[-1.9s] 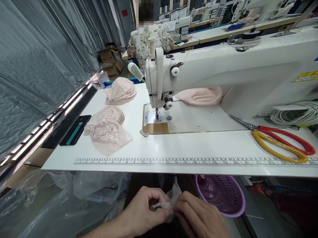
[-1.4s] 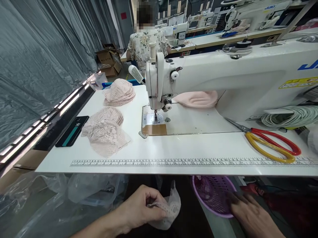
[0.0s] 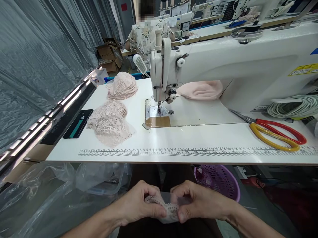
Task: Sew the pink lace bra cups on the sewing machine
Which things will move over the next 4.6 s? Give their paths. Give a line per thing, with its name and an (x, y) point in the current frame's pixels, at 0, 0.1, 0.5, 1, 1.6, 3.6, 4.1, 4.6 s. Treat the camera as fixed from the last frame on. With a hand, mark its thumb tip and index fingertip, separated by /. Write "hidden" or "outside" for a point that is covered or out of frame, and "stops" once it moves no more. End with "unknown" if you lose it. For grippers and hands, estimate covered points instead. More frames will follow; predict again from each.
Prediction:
pink lace bra cup: (166, 207) (166, 208) (165, 207) (201, 197) (155, 146) (151, 109) (153, 114) (155, 120)
left hand: (170, 216)/(163, 216) (169, 216)/(163, 215) (171, 217)/(162, 216) (195, 216)/(190, 213) (164, 141)/(158, 141) (158, 115)/(160, 119) unknown
right hand: (178, 227)/(179, 219) (174, 220)/(176, 219) (172, 220)/(173, 219) (190, 173)/(179, 157) (173, 141)/(168, 144) unknown

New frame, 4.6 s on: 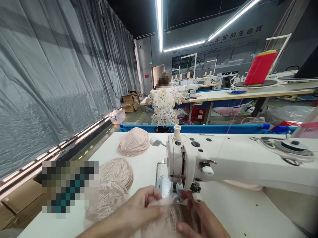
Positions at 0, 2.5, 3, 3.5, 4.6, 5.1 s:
pink lace bra cup: (108, 204) (119, 207) outside hidden hidden outside
left hand: (166, 208)/(159, 203) (101, 185)/(100, 181) outside unknown

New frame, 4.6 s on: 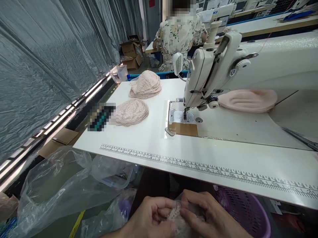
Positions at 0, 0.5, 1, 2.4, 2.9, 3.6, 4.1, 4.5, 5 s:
pink lace bra cup: (182, 219) (177, 215) (172, 220) (166, 220) (165, 222) (166, 224) stops
left hand: (184, 228)/(189, 216) (175, 212)/(175, 213) (165, 215)/(165, 216) (166, 227)/(161, 227) (163, 227)/(157, 225) (164, 227)/(160, 224) (163, 233)/(161, 229) (160, 226)/(157, 224) (159, 225)/(154, 225)
right hand: (180, 208)/(192, 222) (178, 208)/(186, 217) (188, 223)/(186, 216) outside/(178, 231) outside/(176, 232) (178, 226)/(180, 234) outside outside/(181, 234) outside

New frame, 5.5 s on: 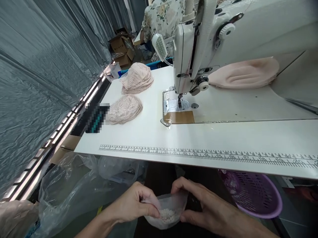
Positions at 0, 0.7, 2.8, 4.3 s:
pink lace bra cup: (167, 211) (166, 209) (205, 136) (198, 136)
left hand: (163, 216)/(162, 215) (164, 214)/(162, 211) (176, 139)/(182, 147) (172, 153)/(187, 149)
right hand: (186, 219)/(173, 197) (179, 216)/(170, 203) unknown

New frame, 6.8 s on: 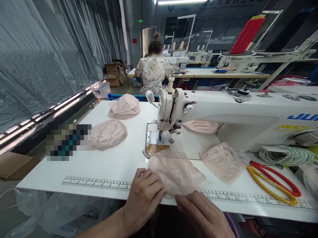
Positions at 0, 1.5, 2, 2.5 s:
pink lace bra cup: (175, 173) (178, 174) (177, 174) (173, 165)
left hand: (165, 184)/(165, 193) (161, 187)/(166, 189) (161, 189)/(165, 188) (160, 183)/(161, 189)

